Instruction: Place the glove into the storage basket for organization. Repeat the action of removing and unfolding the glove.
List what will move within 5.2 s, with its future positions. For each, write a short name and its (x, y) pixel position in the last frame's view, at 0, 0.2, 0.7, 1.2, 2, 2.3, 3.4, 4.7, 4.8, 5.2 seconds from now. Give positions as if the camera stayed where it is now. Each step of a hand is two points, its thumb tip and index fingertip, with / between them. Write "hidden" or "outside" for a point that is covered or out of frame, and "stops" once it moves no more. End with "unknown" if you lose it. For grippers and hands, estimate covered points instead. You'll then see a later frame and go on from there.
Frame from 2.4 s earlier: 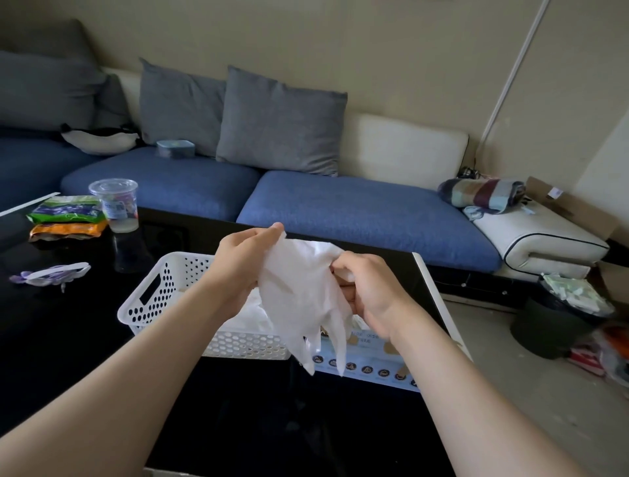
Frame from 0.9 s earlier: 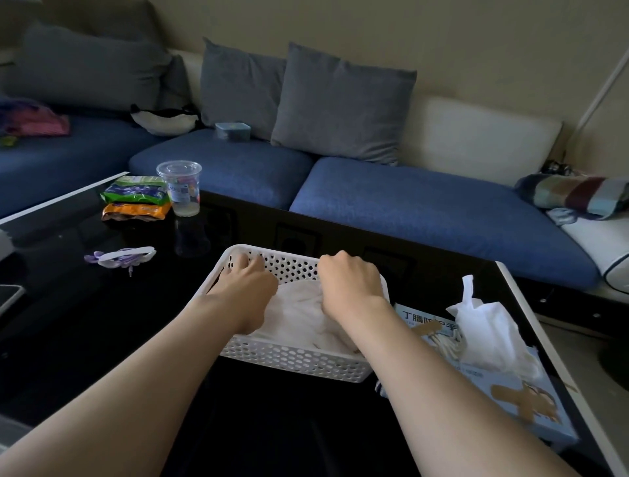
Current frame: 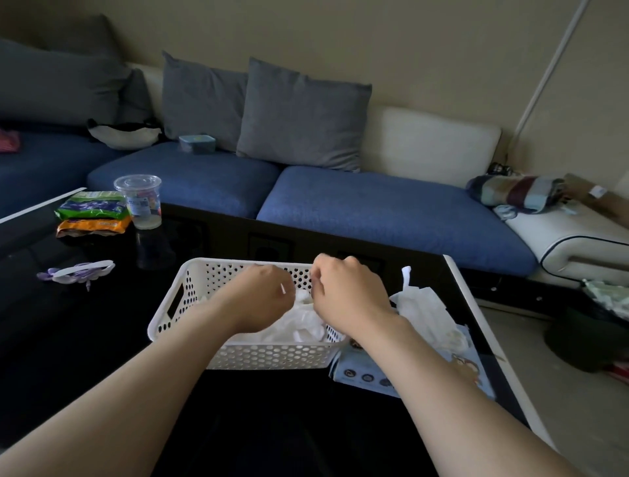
white disposable glove: (428, 315) (428, 315) (410, 310) (413, 316) (389, 284) (376, 318) (330, 308) (248, 312) (250, 317) (255, 313)
left hand: (291, 291)/(295, 293) (337, 297)/(347, 297) (403, 347)/(398, 328) (402, 354)/(398, 336) (379, 237)/(380, 273) (385, 256)/(375, 281) (295, 230)/(291, 250) (245, 329)/(237, 304) (249, 341)/(235, 310) (237, 339)/(235, 318)
right hand: (320, 277)/(318, 276) (362, 271)/(360, 276) (417, 307)/(415, 310) (434, 297)/(423, 281) (421, 260)/(416, 253) (371, 276)/(360, 279) (340, 267)/(342, 284) (266, 345)/(263, 306) (282, 345)/(269, 312) (273, 323)/(275, 292)

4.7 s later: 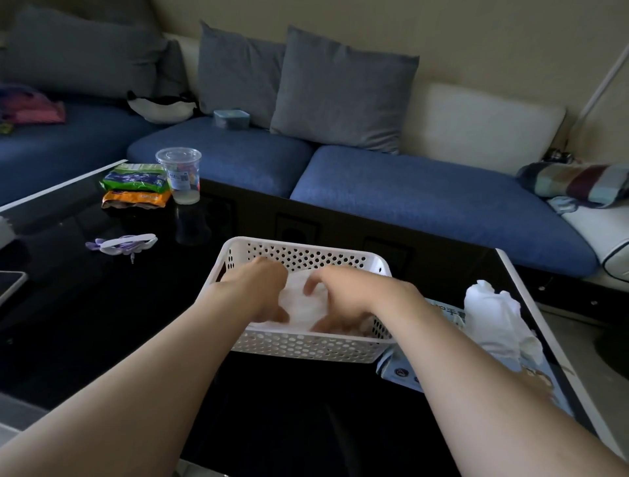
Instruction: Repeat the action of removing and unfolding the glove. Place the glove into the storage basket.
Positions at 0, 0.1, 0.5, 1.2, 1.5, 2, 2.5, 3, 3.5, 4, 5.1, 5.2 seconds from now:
white disposable glove: (302, 301) (304, 306) (315, 304) (382, 350) (382, 350) (382, 350) (382, 350) (382, 350) (382, 350) (382, 350) hidden hidden
white disposable glove: (494, 321) (494, 321) (494, 321) (487, 305) (480, 311) (490, 307) (513, 312) (505, 283) (453, 307) (415, 326) (299, 319) (296, 319)
left hand: (289, 315)/(280, 287) (293, 328)/(277, 294) (280, 324)/(278, 303) (414, 328)/(380, 332) (425, 340)/(385, 327) (473, 327)/(435, 313) (478, 358)/(439, 320) (416, 268)/(444, 264) (392, 228)/(399, 237) (360, 229)/(354, 241) (245, 288)/(239, 261) (246, 286)/(244, 255)
right hand: (312, 334)/(307, 292) (328, 335)/(312, 298) (320, 312)/(321, 278) (475, 318)/(494, 288) (467, 324)/(474, 293) (484, 285)/(484, 302) (520, 265)/(512, 273) (520, 236)/(517, 240) (429, 282)/(449, 270) (398, 277)/(395, 272) (314, 288)/(326, 275) (311, 286)/(328, 268)

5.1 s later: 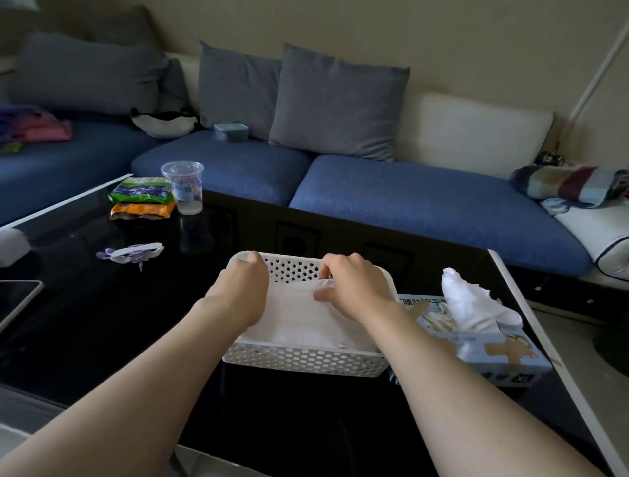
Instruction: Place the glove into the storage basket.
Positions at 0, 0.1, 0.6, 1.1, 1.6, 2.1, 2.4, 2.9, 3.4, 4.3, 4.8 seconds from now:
white disposable glove: (298, 315) (294, 314) (306, 314) (370, 330) (370, 330) (370, 330) (370, 330) (370, 330) (370, 330) (370, 330) hidden
white disposable glove: (472, 305) (472, 305) (472, 305) (472, 305) (437, 292) (436, 294) (443, 301) (446, 274) (423, 274) (387, 294) (323, 301)
left hand: (247, 291)/(241, 265) (249, 289)/(246, 260) (283, 338)/(285, 303) (368, 294)/(363, 295) (448, 376)/(440, 330) (473, 350)/(431, 340) (464, 357)/(434, 340) (432, 283)/(443, 293) (433, 255)/(428, 268) (357, 218)/(349, 246) (288, 255)/(287, 273)
right hand: (312, 289)/(323, 277) (309, 287)/(326, 271) (313, 343)/(318, 299) (400, 262)/(396, 264) (465, 310)/(467, 291) (467, 298)/(483, 307) (472, 288)/(497, 292) (519, 245)/(520, 252) (486, 237)/(494, 244) (414, 259)/(392, 272) (348, 260)/(353, 255)

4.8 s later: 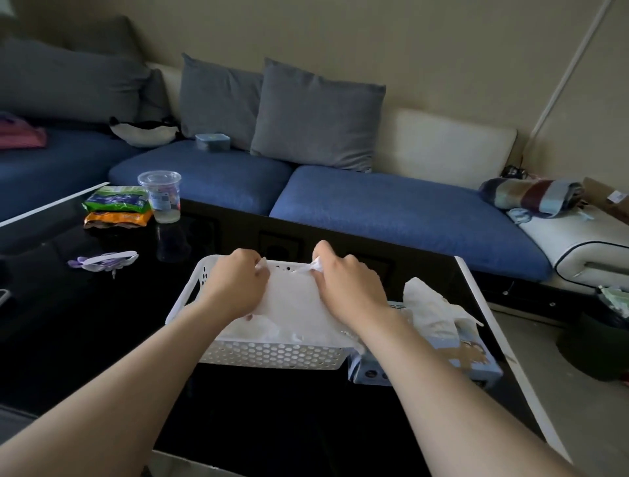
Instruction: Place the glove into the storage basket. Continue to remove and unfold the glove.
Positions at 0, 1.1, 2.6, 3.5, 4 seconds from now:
white disposable glove: (293, 305) (264, 313) (303, 322) stops
white disposable glove: (432, 310) (432, 310) (431, 295) (375, 298) (371, 297)
left hand: (260, 261)/(259, 278) (258, 337)/(256, 304) (402, 371)/(408, 337) (367, 232)/(354, 267) (335, 227)/(338, 247)
right hand: (317, 266)/(322, 261) (276, 323)/(279, 294) (462, 259)/(454, 262) (383, 266)/(413, 282) (369, 268)/(390, 285)

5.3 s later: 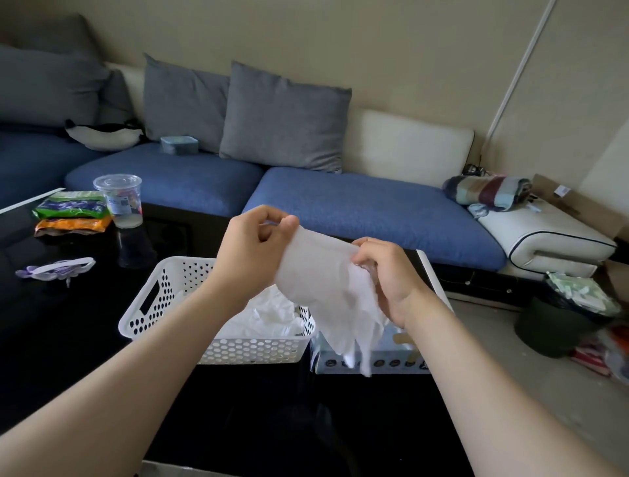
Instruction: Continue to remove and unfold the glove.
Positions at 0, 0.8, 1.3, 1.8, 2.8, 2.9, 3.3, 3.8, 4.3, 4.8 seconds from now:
white disposable glove: (328, 290) (217, 299) (211, 307) (229, 308) (253, 315) stops
white disposable glove: hidden (383, 298) (383, 298) (383, 298) (381, 300) (385, 298) (391, 288) (399, 266) (359, 278) (321, 287)
left hand: (292, 214)/(294, 228) (196, 271)/(214, 278) (180, 305)/(202, 298) (229, 337)/(220, 303) (362, 355)/(368, 320) (359, 358)/(372, 321) (357, 357)/(371, 323) (362, 352)/(372, 332) (339, 228)/(346, 253) (303, 216)/(305, 236)
right hand: (353, 264)/(351, 263) (259, 268)/(258, 264) (267, 284)/(247, 273) (256, 337)/(253, 305) (378, 285)/(380, 293) (380, 279)/(382, 286) (396, 257)/(400, 268) (434, 229)/(430, 234) (381, 231)/(379, 223) (338, 260)/(349, 276)

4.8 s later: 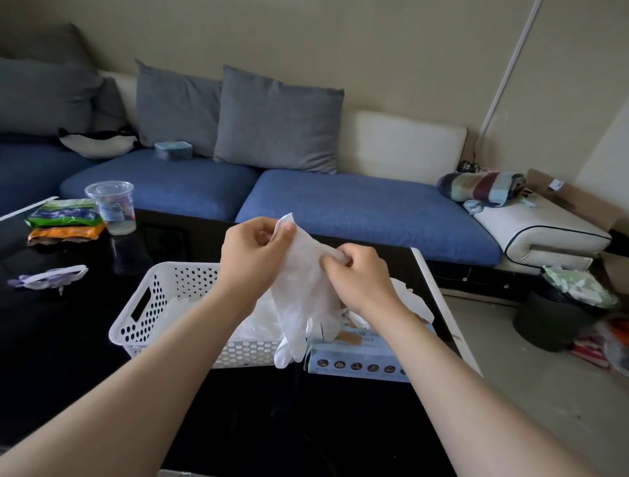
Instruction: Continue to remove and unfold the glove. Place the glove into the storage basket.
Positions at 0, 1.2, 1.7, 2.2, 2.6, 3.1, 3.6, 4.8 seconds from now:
white disposable glove: (305, 287) (282, 291) (195, 300) (184, 306) (191, 309) (226, 311) stops
white disposable glove: (411, 301) (411, 301) (411, 301) (411, 301) (411, 301) (411, 301) (379, 303) (356, 278)
left hand: (290, 217)/(293, 238) (254, 240)/(256, 246) (191, 273)/(185, 267) (169, 307)/(181, 308) (214, 342)/(208, 310) (236, 311)/(226, 301) (360, 326)/(351, 303) (324, 259)/(340, 264)
right hand: (327, 260)/(339, 276) (307, 270)/(309, 271) (244, 280)/(250, 273) (248, 293)/(247, 277) (226, 327)/(230, 302) (262, 275)/(259, 281) (379, 287)/(386, 278) (365, 237)/(364, 241)

